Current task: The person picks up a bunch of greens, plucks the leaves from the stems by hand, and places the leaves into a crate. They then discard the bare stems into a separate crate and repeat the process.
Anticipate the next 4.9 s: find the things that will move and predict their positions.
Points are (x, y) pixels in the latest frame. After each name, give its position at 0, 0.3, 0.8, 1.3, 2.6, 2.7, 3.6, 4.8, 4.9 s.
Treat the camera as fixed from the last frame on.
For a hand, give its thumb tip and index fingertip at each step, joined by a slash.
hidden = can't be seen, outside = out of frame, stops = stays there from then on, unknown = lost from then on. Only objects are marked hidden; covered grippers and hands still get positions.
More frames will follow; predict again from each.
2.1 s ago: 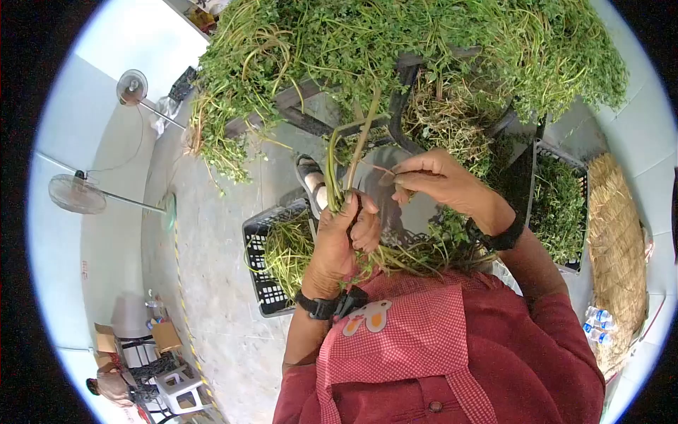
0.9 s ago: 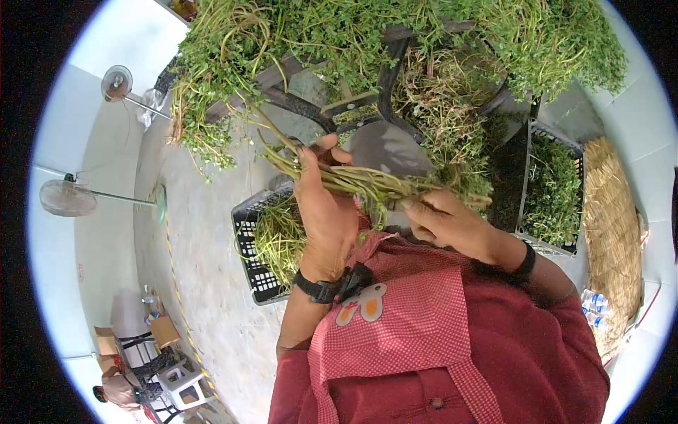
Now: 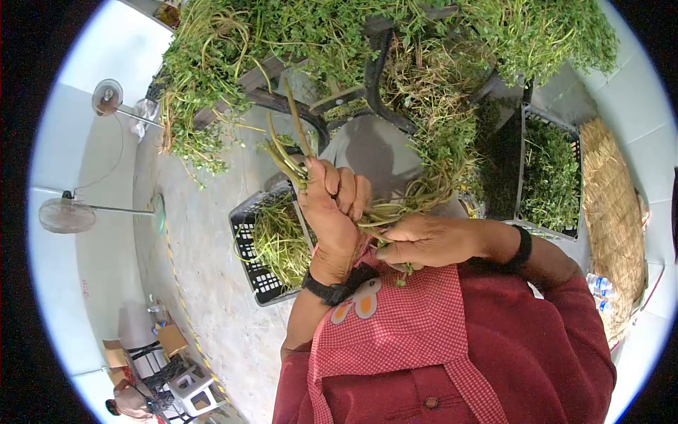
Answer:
bunch of long green leafy stems: (374, 216) (344, 204) (339, 206) (344, 208) (335, 220) (341, 223) (382, 202) (367, 227) (362, 229)
left hand: (306, 157)/(330, 191) (257, 168)/(276, 191) (254, 172)/(279, 195) (258, 171)/(284, 192) (262, 182)/(280, 215) (274, 183)/(290, 217) (392, 198)/(390, 191) (301, 179)/(314, 182) (277, 179)/(296, 195)
right hand: (381, 262)/(390, 260) (430, 186)/(424, 199) (398, 214)/(386, 202) (369, 243)/(365, 229) (366, 203)/(370, 190) (378, 188)/(375, 174) (348, 196)/(365, 166) (572, 103)/(544, 87) (495, 105)/(480, 90)

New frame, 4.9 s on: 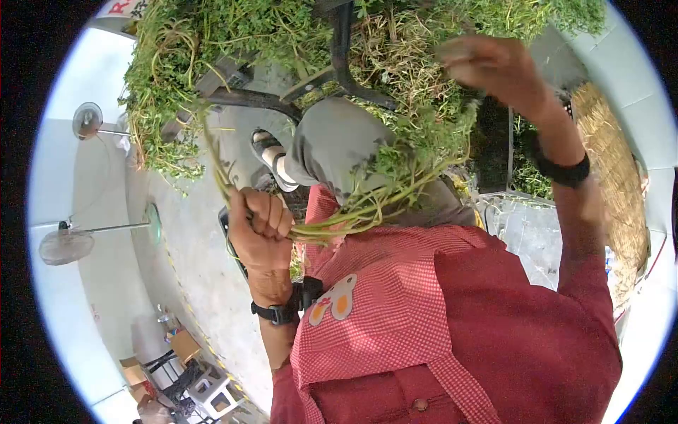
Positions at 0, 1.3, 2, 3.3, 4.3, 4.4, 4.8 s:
bunch of long green leafy stems: (328, 227) (308, 234) (300, 226) (308, 226) (291, 227) (288, 228) (284, 222)
left hand: (233, 187)/(254, 201) (194, 211)/(225, 238) (193, 211)/(221, 234) (202, 211)/(230, 232) (188, 223)/(213, 241) (187, 226)/(212, 243) (193, 220)/(211, 232)
right hand: (464, 72)/(446, 57) (366, 72)/(371, 82) (393, 228)/(401, 214) (386, 169)/(393, 160) (377, 191)/(374, 185) (375, 191)/(373, 184) (372, 191)/(377, 179)

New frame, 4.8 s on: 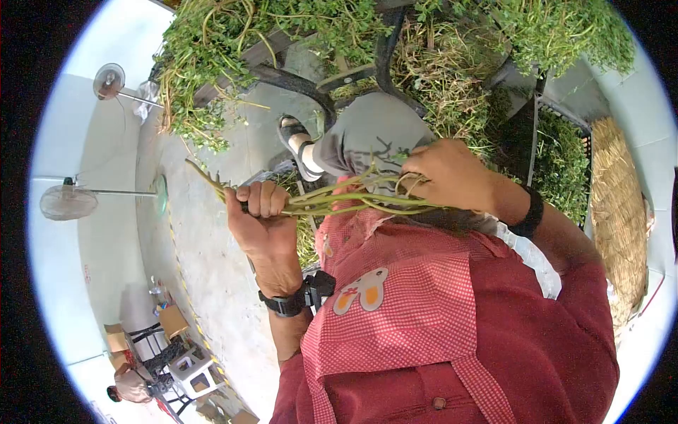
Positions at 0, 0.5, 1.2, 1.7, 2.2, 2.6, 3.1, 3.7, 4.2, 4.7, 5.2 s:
bunch of long green leafy stems: (323, 202) (329, 206) (316, 205) (315, 199) (346, 215) (339, 209) (324, 192) (323, 193) (328, 201) (330, 214) (326, 223)
left hand: (222, 186)/(241, 201) (227, 186)/(246, 201) (249, 175)/(263, 175) (257, 171)/(276, 158) (263, 170)/(290, 171) (220, 185)/(240, 212) (221, 170)/(234, 191) (234, 172)/(242, 193) (221, 180)/(237, 202) (200, 220)/(232, 248) (190, 255)/(230, 267)
right hand: (413, 187)/(418, 176) (469, 93)/(454, 102) (358, 190)/(361, 183) (354, 202)/(367, 188) (409, 118)/(423, 109) (580, 125)/(590, 114) (421, 228)/(404, 211) (430, 229)/(432, 219) (504, 97)/(497, 102) (444, 151)/(449, 147) (421, 185)/(418, 169)

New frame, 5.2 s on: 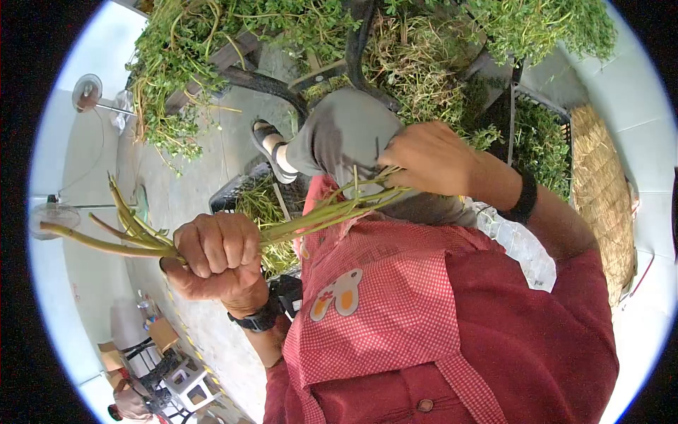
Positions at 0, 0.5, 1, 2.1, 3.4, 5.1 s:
bunch of long green leafy stems: (295, 226) (301, 222) (298, 220) (296, 209) (299, 201) (308, 197)
left hand: (160, 268)/(203, 276) (165, 220)/(206, 257) (167, 215)/(201, 244) (190, 204)/(203, 229) (182, 205)/(196, 231) (187, 208)/(199, 233)
right hand: (394, 180)/(390, 164) (373, 111)/(382, 105) (472, 60)/(470, 62) (395, 211)/(401, 191) (440, 139)/(444, 126) (448, 147)/(450, 132)

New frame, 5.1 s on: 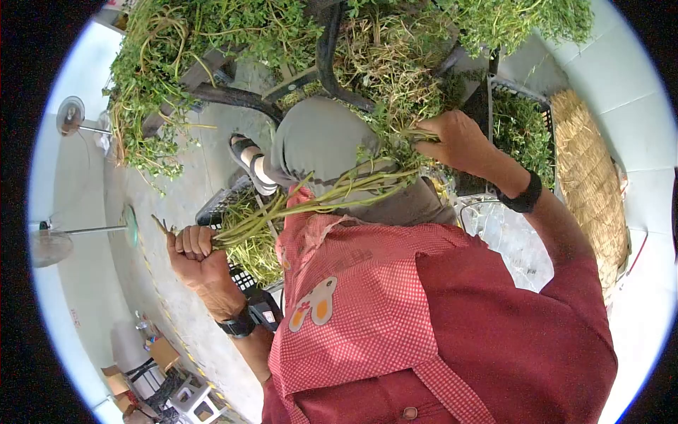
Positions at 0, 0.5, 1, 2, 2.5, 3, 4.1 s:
bunch of long green leafy stems: (281, 211) (281, 210) (279, 207) (294, 207) (297, 206) (284, 209) (288, 210)
right hand: (419, 147)/(421, 131) (403, 162)/(387, 146) (398, 153)/(395, 139) (536, 114)/(539, 107) (421, 150)/(412, 136) (416, 136)/(421, 129) (408, 169)/(412, 159)

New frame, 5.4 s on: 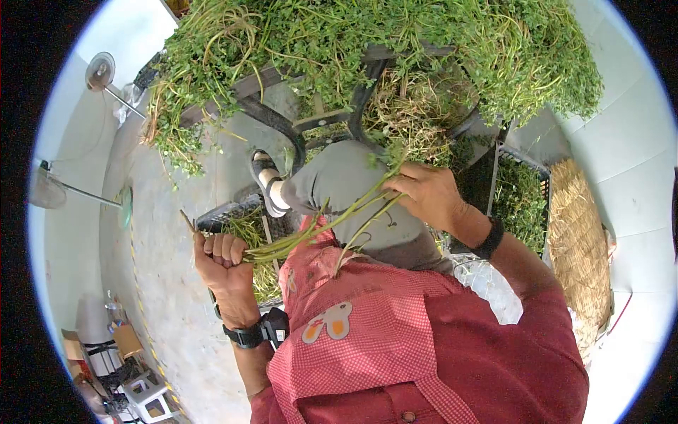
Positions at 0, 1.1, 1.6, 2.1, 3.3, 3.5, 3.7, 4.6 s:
bunch of long green leafy stems: (302, 237) (310, 242) (301, 280) (313, 264) (344, 255) (345, 252) (351, 249) (344, 254)
left hand: (196, 232)/(207, 256) (206, 220)/(218, 247) (197, 217)/(206, 252) (281, 198)/(300, 178) (308, 205)/(310, 194) (331, 213)/(328, 203) (351, 216)/(347, 209) (305, 198)/(313, 195)
right hand: (400, 199)/(390, 184) (429, 210)/(433, 203) (463, 167)/(451, 165) (382, 179)/(378, 183) (385, 200)/(379, 206) (381, 197)/(387, 196) (394, 180)/(399, 179) (512, 170)/(510, 172)

